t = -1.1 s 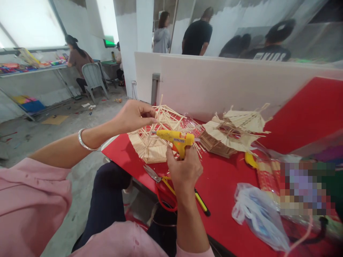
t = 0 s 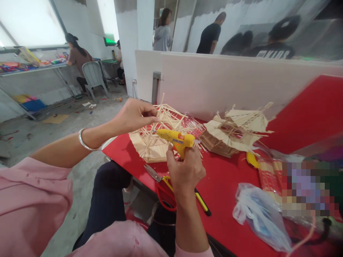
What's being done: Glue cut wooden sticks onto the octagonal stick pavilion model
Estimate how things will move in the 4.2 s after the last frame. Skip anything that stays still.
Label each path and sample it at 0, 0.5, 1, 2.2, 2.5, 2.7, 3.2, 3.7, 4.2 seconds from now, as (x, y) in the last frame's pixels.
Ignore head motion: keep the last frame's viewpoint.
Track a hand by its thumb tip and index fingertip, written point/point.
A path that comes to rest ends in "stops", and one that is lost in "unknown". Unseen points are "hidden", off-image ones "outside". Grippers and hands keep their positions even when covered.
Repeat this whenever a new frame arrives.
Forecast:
yellow hot glue gun: (178, 139) (177, 140) (178, 140) (176, 139) (176, 140) (176, 138) (183, 143) (197, 142) (197, 142)
left hand: (158, 120)/(154, 122) (159, 120)/(155, 123) (160, 120)/(155, 123) (161, 120)/(156, 124) (162, 120)/(157, 123) (163, 119)/(157, 123) (161, 121)/(162, 126) (164, 126)/(165, 129) (163, 127)/(165, 132)
right hand: (173, 146)/(180, 148) (173, 146)/(180, 147) (173, 147)/(180, 149) (174, 145)/(181, 145) (173, 146)/(180, 146) (174, 144)/(181, 144) (180, 148)/(186, 154) (193, 148)/(198, 152) (194, 148)/(198, 153)

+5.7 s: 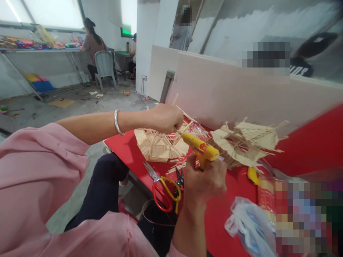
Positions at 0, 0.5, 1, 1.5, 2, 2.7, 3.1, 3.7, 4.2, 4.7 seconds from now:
yellow hot glue gun: (203, 148) (202, 148) (203, 148) (201, 149) (201, 147) (205, 146) (205, 146) (207, 147) (205, 148) (211, 152)
right hand: (198, 154)/(204, 155) (198, 154)/(205, 155) (199, 154)/(206, 154) (199, 156)/(207, 149) (198, 154)/(206, 149) (204, 154)/(209, 147) (205, 158)/(209, 147) (208, 161)/(211, 149) (205, 158)/(207, 158) (199, 155)/(208, 167)

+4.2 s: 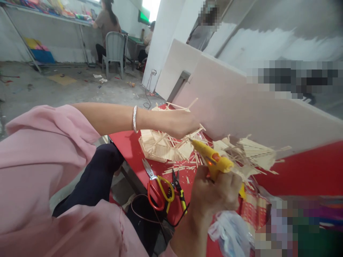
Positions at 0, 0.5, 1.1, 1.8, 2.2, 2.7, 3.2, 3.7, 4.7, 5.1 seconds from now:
yellow hot glue gun: (214, 158) (218, 163) (224, 207) (207, 204) (208, 207) stops
left hand: (182, 131)/(182, 138) (179, 130)/(180, 136) (179, 130)/(178, 137) (177, 131)/(176, 138) (191, 121)/(189, 128) (163, 135)/(165, 130) (171, 137)/(171, 131) (169, 137)/(171, 132) stops
right hand: (210, 167)/(213, 167) (205, 163)/(212, 177) (214, 209)/(215, 215) (204, 201)/(206, 200) (186, 151)/(185, 146) (182, 139)/(180, 132) (182, 138)/(178, 131) (184, 139)/(180, 130) (182, 137)/(182, 128) (186, 139)/(180, 127)

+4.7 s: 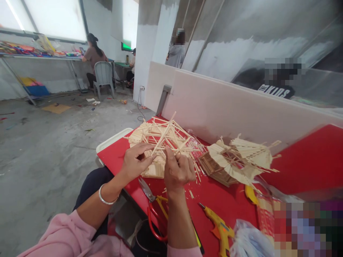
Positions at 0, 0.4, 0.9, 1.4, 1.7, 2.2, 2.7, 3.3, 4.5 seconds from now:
octagonal stick pavilion model with open roof frame: (162, 142) (162, 142) (162, 142) (162, 142) (162, 142) (160, 145) (153, 142) stops
left hand: (155, 154)/(156, 148) (155, 154)/(157, 148) (155, 154)/(156, 149) (139, 155)/(142, 149) (123, 152)/(124, 151) unknown
right hand: (171, 152)/(167, 144) (174, 153)/(165, 143) (171, 152)/(164, 145) (183, 179)/(184, 173) (176, 187)/(184, 177) (156, 181)/(167, 171) (158, 162)/(161, 157) (163, 164)/(165, 159) (186, 205)/(185, 199)

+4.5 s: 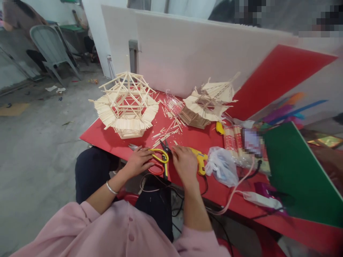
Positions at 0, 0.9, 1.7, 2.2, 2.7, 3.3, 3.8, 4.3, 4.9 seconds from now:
thin wooden stick: hidden hidden hidden (156, 153) (127, 119) (122, 102) (125, 101) stops
left hand: (154, 164)/(155, 158) (156, 159)/(156, 156) (155, 158)/(156, 155) (151, 154)/(155, 150) (108, 117)/(111, 121) (107, 103)/(110, 105) (107, 103)/(112, 102) (110, 102)/(115, 102) (109, 101)/(115, 104)
right hand: (171, 151)/(171, 148) (170, 140)/(170, 135) (179, 126)/(177, 122) (165, 150)/(163, 149) (145, 120)/(147, 115) (125, 99)/(129, 108) (128, 99)/(130, 109) (128, 98)/(131, 107) (127, 98)/(129, 106)

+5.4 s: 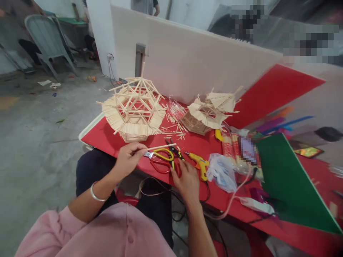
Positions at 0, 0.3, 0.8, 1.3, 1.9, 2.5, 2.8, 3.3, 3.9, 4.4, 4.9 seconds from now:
black and yellow snips: (176, 153) (177, 158) (200, 176) (174, 169) (176, 168) (177, 169) (176, 170) (181, 174) (189, 171) (185, 172) (180, 145)
thin wooden stick: (161, 147) (168, 152) (170, 148) (176, 150) (179, 149) (179, 150) (179, 151) (177, 152) (170, 143) (166, 138) (150, 151)
left hand: (148, 149)/(149, 151) (163, 156)/(159, 157) (164, 152)/(160, 154) (163, 153)/(164, 157) (164, 153)/(164, 160) (168, 156)/(163, 163) (170, 157)/(161, 163) (169, 157)/(163, 161) (159, 144)/(160, 135) (162, 149)/(165, 140) (154, 148)/(152, 147)
right hand: (170, 167)/(175, 159) (173, 174)/(184, 159) (180, 196)/(175, 178) (167, 183)/(170, 162) (167, 184)/(167, 165) (169, 187)/(167, 166) (169, 188)/(167, 167) (172, 195)/(165, 177) (186, 191)/(167, 175) (185, 195)/(165, 181) (170, 155)/(172, 148)

